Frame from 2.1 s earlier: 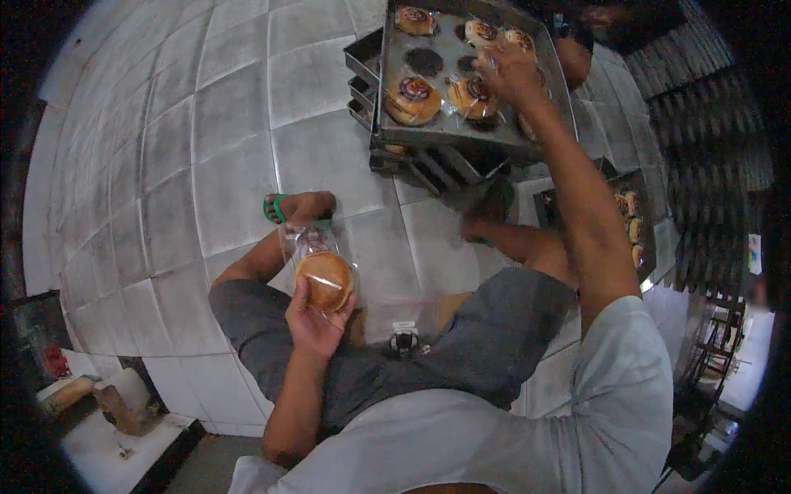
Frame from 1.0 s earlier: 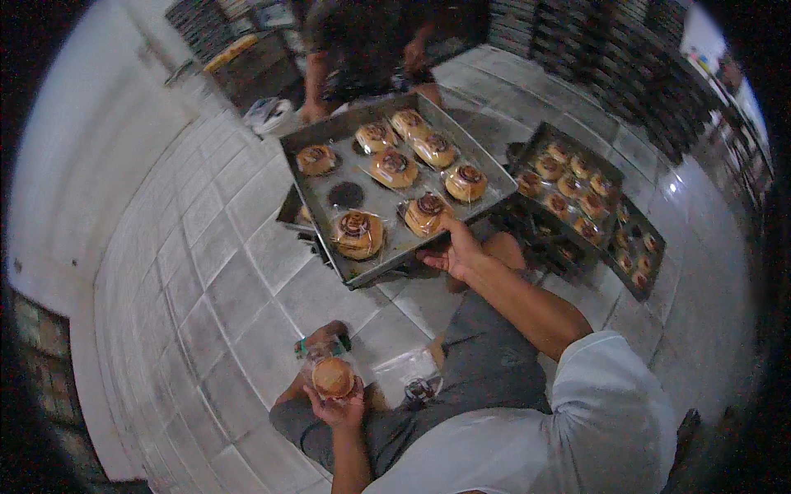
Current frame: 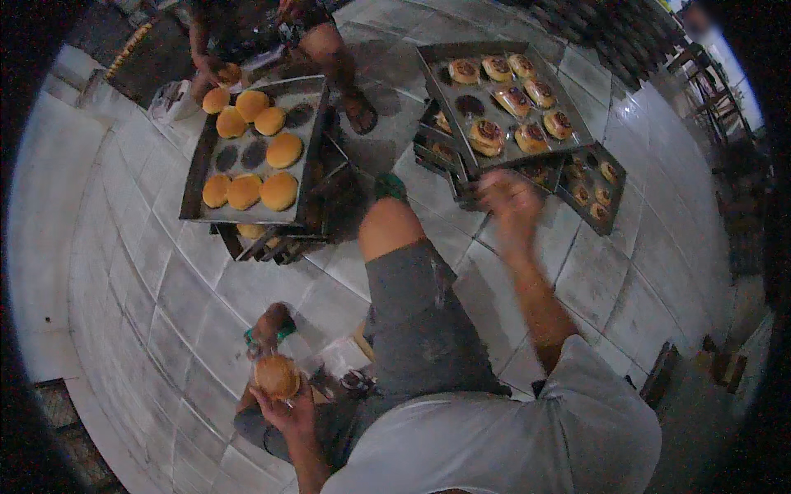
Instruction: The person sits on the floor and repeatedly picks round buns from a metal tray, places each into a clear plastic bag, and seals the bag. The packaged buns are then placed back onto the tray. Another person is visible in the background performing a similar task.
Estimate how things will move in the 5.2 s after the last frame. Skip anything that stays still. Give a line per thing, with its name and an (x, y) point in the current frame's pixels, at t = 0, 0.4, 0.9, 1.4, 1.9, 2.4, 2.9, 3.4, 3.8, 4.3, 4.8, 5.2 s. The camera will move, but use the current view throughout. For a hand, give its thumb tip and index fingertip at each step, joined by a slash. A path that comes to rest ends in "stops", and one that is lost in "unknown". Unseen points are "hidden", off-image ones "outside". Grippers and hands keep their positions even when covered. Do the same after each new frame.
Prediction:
round bun in clear bag: (277, 375) (308, 357) (314, 350) (310, 341) (411, 351) (416, 342) (409, 329) (428, 348) (513, 84) (475, 98) (475, 98) hidden
left hand: (251, 388)/(268, 365) (327, 384)/(325, 360) (270, 348)/(320, 319) (268, 347)/(305, 316) (335, 369)/(364, 328) (377, 321)/(381, 319) (359, 356)/(363, 356) (403, 358)/(392, 358) (330, 380)/(327, 369) (333, 384)/(322, 367) (331, 371)/(328, 365) (366, 412)/(360, 407)
right hand: (488, 184)/(486, 181) (313, 369)/(311, 353) (313, 390)/(310, 381) (341, 414)/(331, 400) (418, 369)/(417, 335) (422, 303)/(424, 304) (449, 329)/(460, 329) (437, 361)/(430, 332) (500, 103)/(518, 68) (516, 171)/(531, 158) (376, 230)/(385, 198) (324, 356)/(321, 343)

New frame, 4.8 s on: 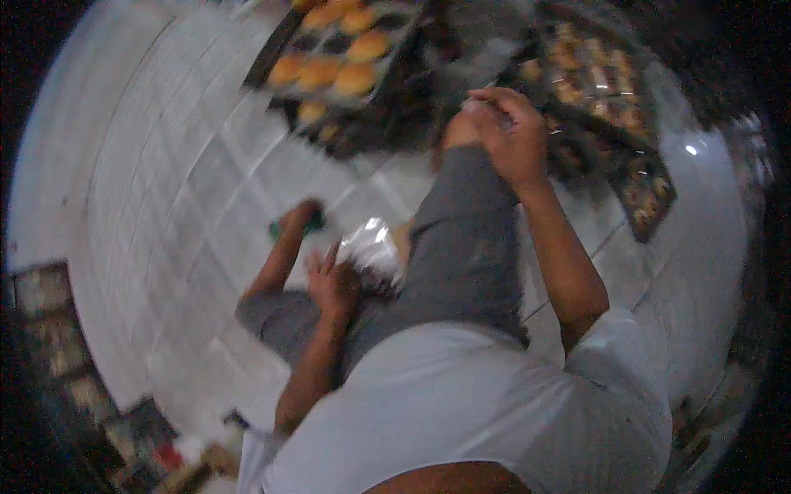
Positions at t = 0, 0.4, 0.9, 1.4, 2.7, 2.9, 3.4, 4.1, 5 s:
round golden bun: (355, 79) (355, 79) (355, 79) (355, 79) (314, 265) (319, 238) (337, 247) (303, 262) (316, 237)
clear plastic bag with logo: hidden (344, 255) (313, 219) (288, 254) (287, 248) (274, 253) (291, 238) (296, 251) (327, 250)
left hand: (352, 274)/(351, 267) (383, 322)/(376, 316) (303, 253)/(348, 240) (289, 269)/(315, 261) (260, 248)/(295, 232) (259, 261)/(290, 239) (339, 264)/(308, 229) (275, 267)/(300, 238) (259, 242)/(324, 196)
right hand: (458, 125)/(472, 101) (360, 245)/(358, 233) (346, 225)/(333, 201) (333, 269)/(321, 264) (326, 281)/(334, 248) (330, 233)/(337, 206) (361, 225)/(346, 218) (324, 268)/(316, 243) (360, 288)/(357, 275)

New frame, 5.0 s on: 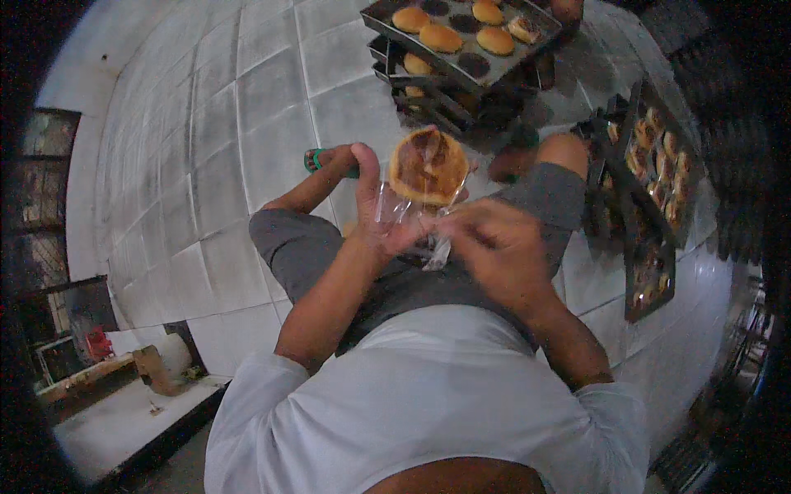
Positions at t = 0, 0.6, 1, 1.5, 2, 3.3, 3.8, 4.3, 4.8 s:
round golden bun: (428, 167) (518, 223) (519, 232) (504, 211) (502, 265) (479, 61) stops
clear plastic bag with logo: (423, 185) (515, 217) (514, 226) (499, 202) (498, 265) (479, 61) stops
clear plastic bag with logo: hidden hidden hidden hidden hidden (416, 229) (417, 225) (375, 219) (342, 160)
left hand: (356, 147)/(442, 138) (416, 168)/(535, 189) (507, 189)/(504, 191) (476, 164)/(473, 171) (471, 265)/(463, 263) (405, 278)/(401, 269) (407, 258)/(407, 247) (361, 217)/(367, 227) (351, 171)/(356, 178)
right hand: (448, 231)/(448, 219) (531, 247)/(549, 199) (561, 210)/(559, 209) (563, 186)/(561, 195) (530, 286)/(530, 283) (435, 229)/(441, 214) (437, 237)/(443, 214) (422, 255)/(417, 239) (442, 26)/(454, 25)

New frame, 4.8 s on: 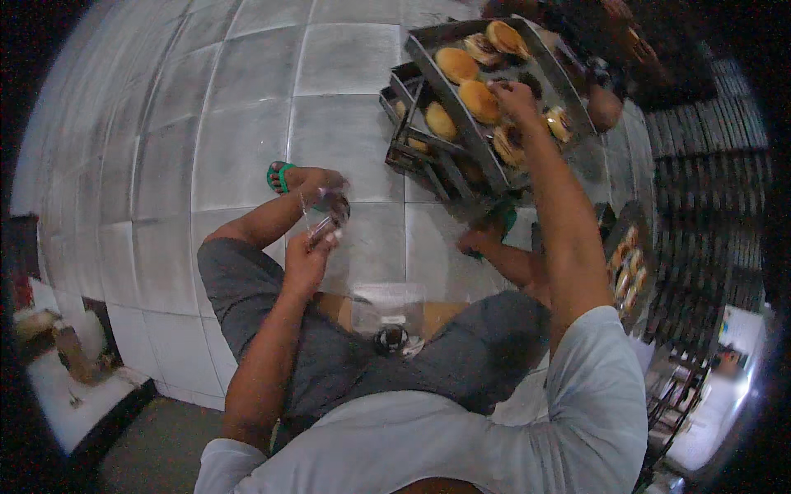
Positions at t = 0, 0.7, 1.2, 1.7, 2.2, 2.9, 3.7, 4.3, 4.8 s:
round golden bun: (456, 65) (465, 80) (485, 152) (415, 322) (452, 339) (409, 330) (460, 345) (490, 356) (471, 336)
clear plastic bag with logo: (325, 212) (336, 210) (326, 229) (372, 267) (401, 294) (395, 304) (439, 339) (467, 346) (457, 335)
left hand: (333, 231)/(335, 238) (347, 238)/(348, 236) (313, 206)/(322, 233) (334, 279)/(359, 253) (349, 329)/(374, 281) (417, 363)/(416, 323) (392, 303)/(478, 299) (392, 323)/(512, 302) (436, 314)/(507, 315)
right hand: (486, 87)/(495, 88) (472, 108)/(471, 95) (506, 146)/(502, 137) (449, 308)/(454, 278) (436, 358)/(453, 305) (412, 324)/(417, 309) (438, 403)/(450, 385) (472, 433)/(483, 423) (512, 423)/(543, 405)

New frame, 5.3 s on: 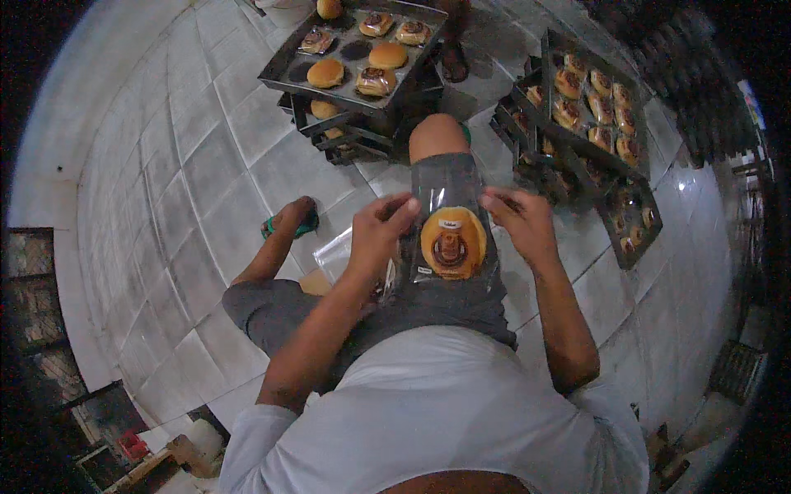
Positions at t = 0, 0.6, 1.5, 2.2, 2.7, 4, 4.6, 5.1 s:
round golden bun: (452, 243) (450, 231) (338, 28) (310, 53) (294, 70) stops
round golden bun: (387, 56) (387, 56) (387, 56) (387, 56) (387, 56) (387, 56) (390, 62) (359, 91)
clear plastic bag with logo: (450, 235) (447, 233) (338, 28) (310, 53) (294, 70) stops
clear plastic bag with logo: hidden hidden (351, 260) (369, 268) (371, 275) (303, 272) (286, 229) (287, 238)
left hand: (413, 203)/(412, 200) (398, 252)/(401, 259) (349, 278)/(348, 277) (333, 263)/(300, 249) (390, 319)/(382, 319) (300, 274)/(315, 271) (300, 243)/(301, 246) (277, 231)/(287, 233)
right hand: (483, 210)/(484, 202) (497, 251)/(503, 255) (323, 37)/(318, 8) (369, 239)/(375, 227) (389, 260)/(399, 235) (365, 276)/(358, 251) (385, 49)/(399, 49) (352, 80)/(353, 79)

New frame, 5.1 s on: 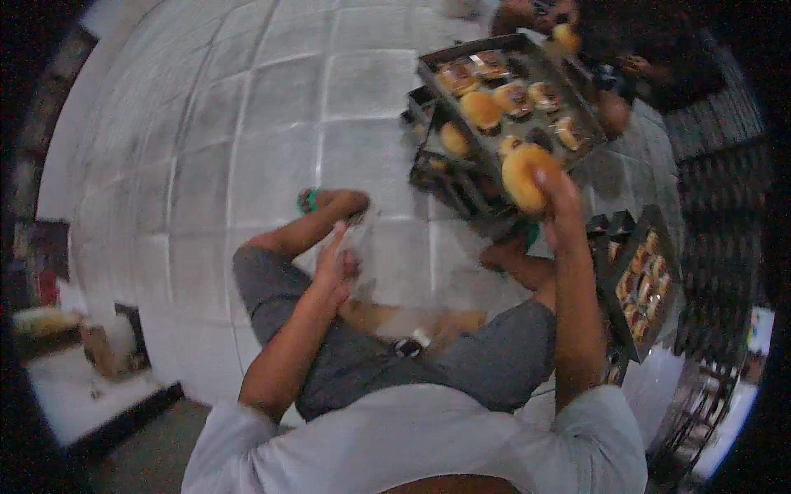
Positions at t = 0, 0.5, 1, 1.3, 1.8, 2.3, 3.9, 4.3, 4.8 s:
round golden bun: (530, 177) (481, 363) (521, 367) (503, 391) (448, 336) (475, 372) (510, 386) (552, 431) (502, 354)
clear plastic bag with logo: (352, 247) (429, 284) (461, 289) (467, 310) (415, 298) (465, 331) (488, 364) (525, 417) (482, 351)
left hand: (340, 226)/(350, 236) (406, 284)/(417, 269) (457, 329)/(430, 263) (444, 325)/(403, 252) (376, 311)/(415, 275) (428, 353)/(434, 341) (431, 303)/(498, 296) (486, 323)/(556, 331) (437, 273)/(497, 275)
right hand: (542, 171)/(532, 159) (471, 320)/(490, 285) (489, 333)/(508, 300) (453, 359)/(487, 313) (412, 333)/(429, 299) (468, 328)/(474, 317) (427, 398)/(437, 384) (516, 472)/(546, 458) (468, 477)/(465, 468)

